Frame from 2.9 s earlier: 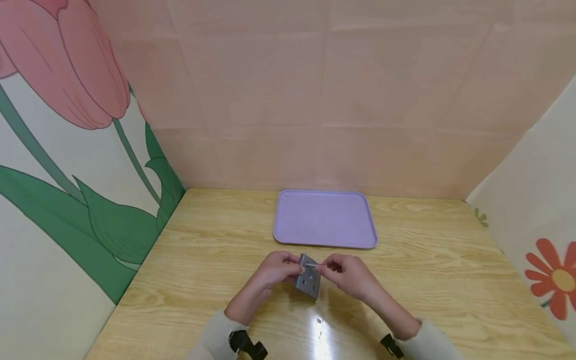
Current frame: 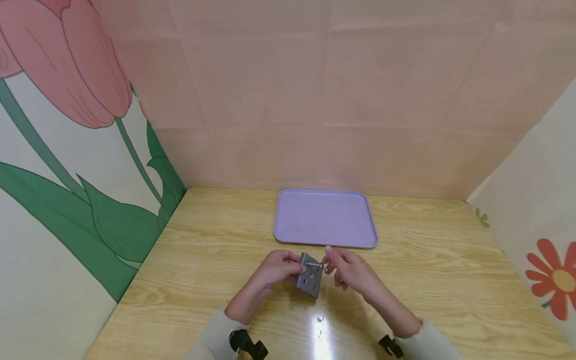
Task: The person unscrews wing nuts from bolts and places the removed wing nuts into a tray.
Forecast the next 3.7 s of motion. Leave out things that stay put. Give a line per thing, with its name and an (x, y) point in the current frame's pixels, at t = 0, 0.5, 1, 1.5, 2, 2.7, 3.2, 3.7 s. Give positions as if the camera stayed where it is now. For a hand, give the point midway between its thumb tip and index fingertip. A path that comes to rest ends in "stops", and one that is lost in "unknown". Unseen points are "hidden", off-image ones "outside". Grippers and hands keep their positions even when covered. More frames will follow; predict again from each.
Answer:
right hand: (334, 257) (331, 265) (328, 267) (332, 267) (332, 268) (333, 261) (331, 267) (329, 268)

